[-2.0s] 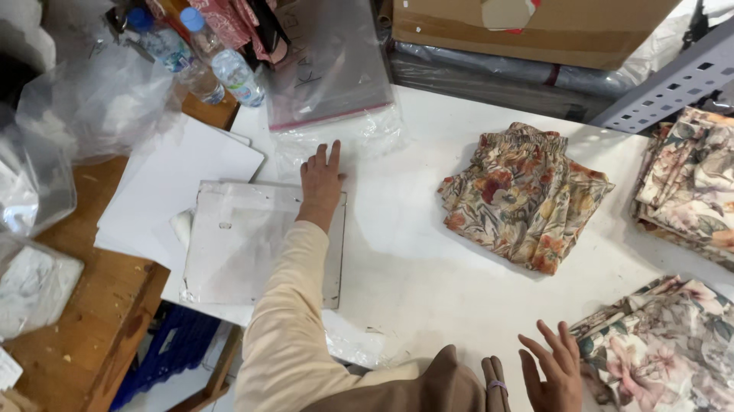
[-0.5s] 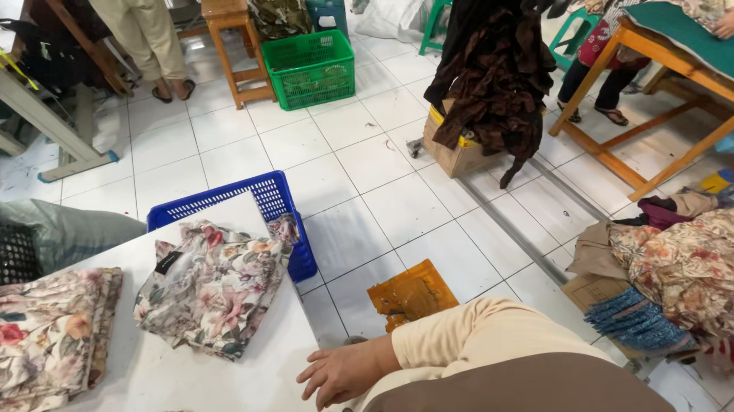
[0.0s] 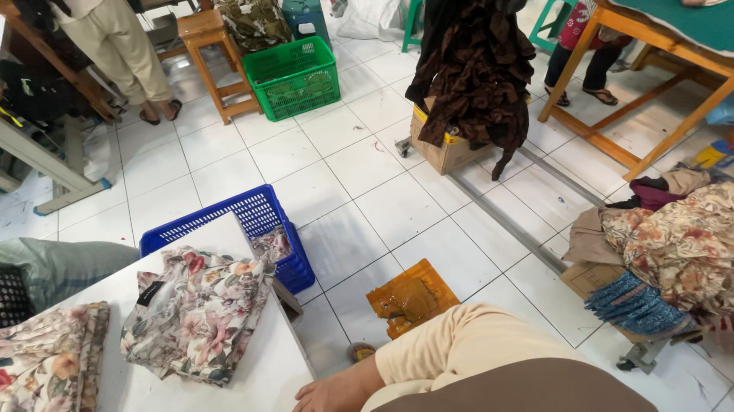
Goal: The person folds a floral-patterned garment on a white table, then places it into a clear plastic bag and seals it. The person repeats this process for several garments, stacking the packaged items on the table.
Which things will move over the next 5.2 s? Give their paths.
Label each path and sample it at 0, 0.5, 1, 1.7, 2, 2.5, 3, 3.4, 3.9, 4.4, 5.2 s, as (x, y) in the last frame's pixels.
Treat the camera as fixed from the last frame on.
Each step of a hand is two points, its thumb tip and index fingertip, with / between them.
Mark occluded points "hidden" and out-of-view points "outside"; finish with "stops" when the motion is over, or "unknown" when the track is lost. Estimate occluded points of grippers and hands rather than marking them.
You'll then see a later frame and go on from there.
pink floral garment with black label: (201, 311) (201, 311) (201, 311) (201, 311) (201, 311) (201, 311) (201, 311) (201, 311) (201, 311) (233, 286) (216, 283)

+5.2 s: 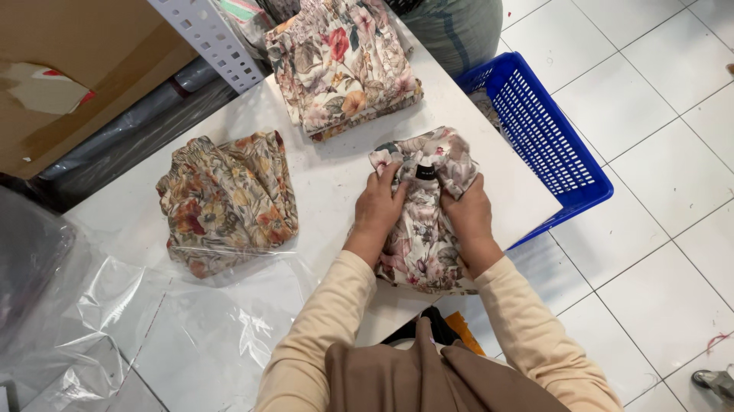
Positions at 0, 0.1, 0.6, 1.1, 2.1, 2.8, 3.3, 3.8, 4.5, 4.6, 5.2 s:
pink floral garment with black label: (424, 215) (417, 216) (399, 228) (146, 335) outside outside outside outside (256, 372) (263, 363) (291, 335)
clear plastic bag: (247, 320) (247, 320) (247, 320) (299, 304) (288, 287) (294, 299) (299, 288) (311, 275) (297, 259) (290, 260) (304, 250)
left hand: (407, 188)/(394, 164) (417, 190)/(397, 164) (407, 204)/(389, 172) (151, 354)/(113, 341) outside outside outside (243, 404)/(244, 376) (273, 346)/(263, 325) (274, 337)/(270, 321) (285, 308)/(271, 279)
right hand: (443, 190)/(466, 177) (429, 203)/(447, 188) (408, 242)/(403, 227) (300, 337)/(289, 326) (272, 349)/(275, 343) (276, 330)/(263, 308) (284, 322)/(276, 316) (272, 346)/(268, 322) (244, 377)/(214, 356) (256, 375)/(225, 354) (286, 365)/(267, 360)

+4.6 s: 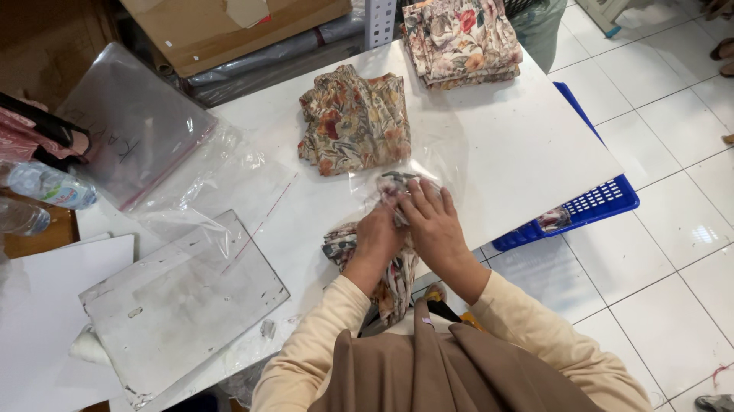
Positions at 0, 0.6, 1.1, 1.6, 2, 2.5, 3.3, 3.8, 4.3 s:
pink floral garment with black label: (388, 240) (410, 226) (435, 220) (426, 220) (427, 215) (432, 206) (428, 205) (432, 203) (435, 200)
clear plastic bag: (411, 172) (435, 162) (442, 144) (461, 158) (474, 148) stops
left hand: (405, 217)/(398, 208) (412, 200)/(401, 177) (435, 193)/(417, 176) (434, 201)/(425, 171) (449, 205)/(441, 163) (416, 214)/(423, 187) (434, 197)/(418, 170) (477, 231)/(489, 208) (425, 226)/(427, 209)
right hand: (407, 226)/(393, 198) (436, 219)/(427, 207) (470, 188)/(450, 190) (451, 215)/(450, 192) (455, 211)/(447, 193) (455, 209)/(451, 193) (443, 212)/(440, 199) (459, 219)/(454, 209) (449, 220)/(446, 206)

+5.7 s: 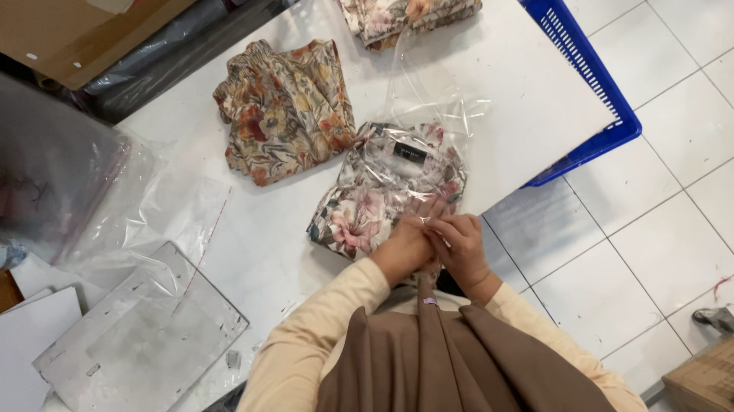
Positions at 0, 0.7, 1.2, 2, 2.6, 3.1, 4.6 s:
pink floral garment with black label: (392, 197) (408, 204) (399, 203) (405, 202) (406, 212) (422, 203) (419, 163)
clear plastic bag: (415, 149) (410, 157) (399, 160) (399, 163) (402, 195) (418, 191) (419, 167)
left hand: (437, 241)/(446, 213) (350, 228)/(348, 220) (378, 205)/(355, 184) (341, 220)/(339, 207) (343, 251)/(341, 242) (337, 200)/(337, 191) (312, 165)/(315, 168)
right hand: (427, 231)/(426, 222) (446, 225)/(444, 211) (409, 229)/(395, 217) (477, 206)/(476, 194) (479, 235)/(478, 226) (497, 187)/(495, 170) (609, 116)/(602, 107)

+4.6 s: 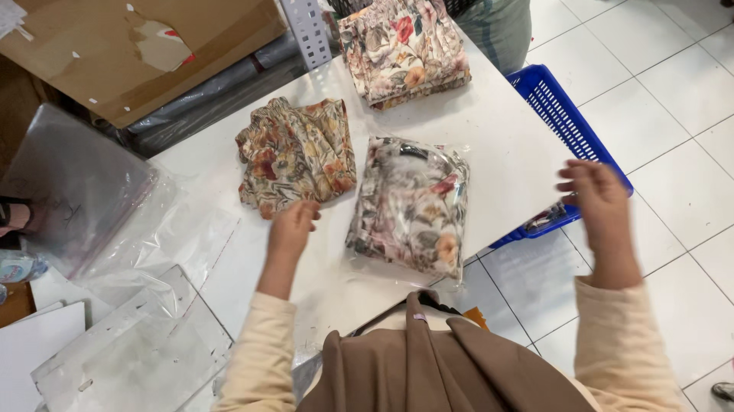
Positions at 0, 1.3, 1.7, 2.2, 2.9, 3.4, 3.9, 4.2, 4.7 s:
pink floral garment with black label: (411, 206) (421, 208) (434, 202) (419, 204) (437, 172) (432, 201) (424, 183) stops
clear plastic bag: (411, 209) (421, 208) (434, 202) (419, 207) (437, 173) (428, 209) (422, 188) stops
left hand: (316, 202)/(318, 205) (395, 239)/(392, 223) (377, 230)/(365, 211) (372, 238)/(361, 222) (352, 184)/(356, 177) (317, 207)/(322, 189) (396, 236)/(393, 213) (398, 271)/(399, 264) (383, 265)/(388, 257)
right hand: (573, 172)/(568, 165) (387, 210)/(403, 198) (471, 179)/(464, 174) (470, 234)/(477, 226) (534, 176)/(537, 156) (616, 206)/(619, 164) (403, 249)/(407, 209) (409, 238)/(400, 214) (405, 241)/(399, 210)

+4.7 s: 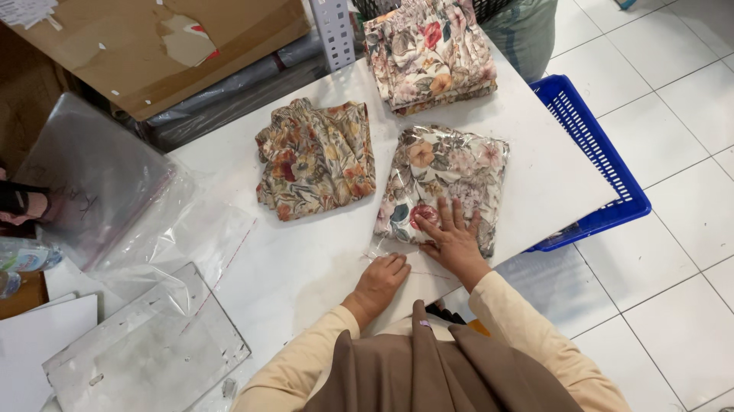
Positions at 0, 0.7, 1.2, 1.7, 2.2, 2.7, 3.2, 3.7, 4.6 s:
pink floral garment with black label: (444, 191) (448, 190) (449, 185) (450, 188) (446, 188) (440, 209) (428, 192) (426, 224) outside
clear plastic bag: (442, 198) (447, 198) (447, 193) (447, 195) (444, 196) (440, 209) (428, 192) (426, 224) outside
left hand: (400, 275)/(406, 268) (402, 269)/(410, 257) (398, 274)/(408, 267) (391, 312)/(399, 312) (367, 248)/(374, 245) (378, 242)/(370, 237) (396, 234)/(393, 217) (384, 257)/(383, 252) outside
right hand: (422, 250)/(418, 218) (424, 245)/(422, 212) (423, 245)/(421, 212) (421, 246)/(421, 212) (477, 284)/(475, 272) (489, 260)/(505, 258) (541, 204)/(548, 184) (495, 218)/(495, 218) (494, 200)/(513, 183)

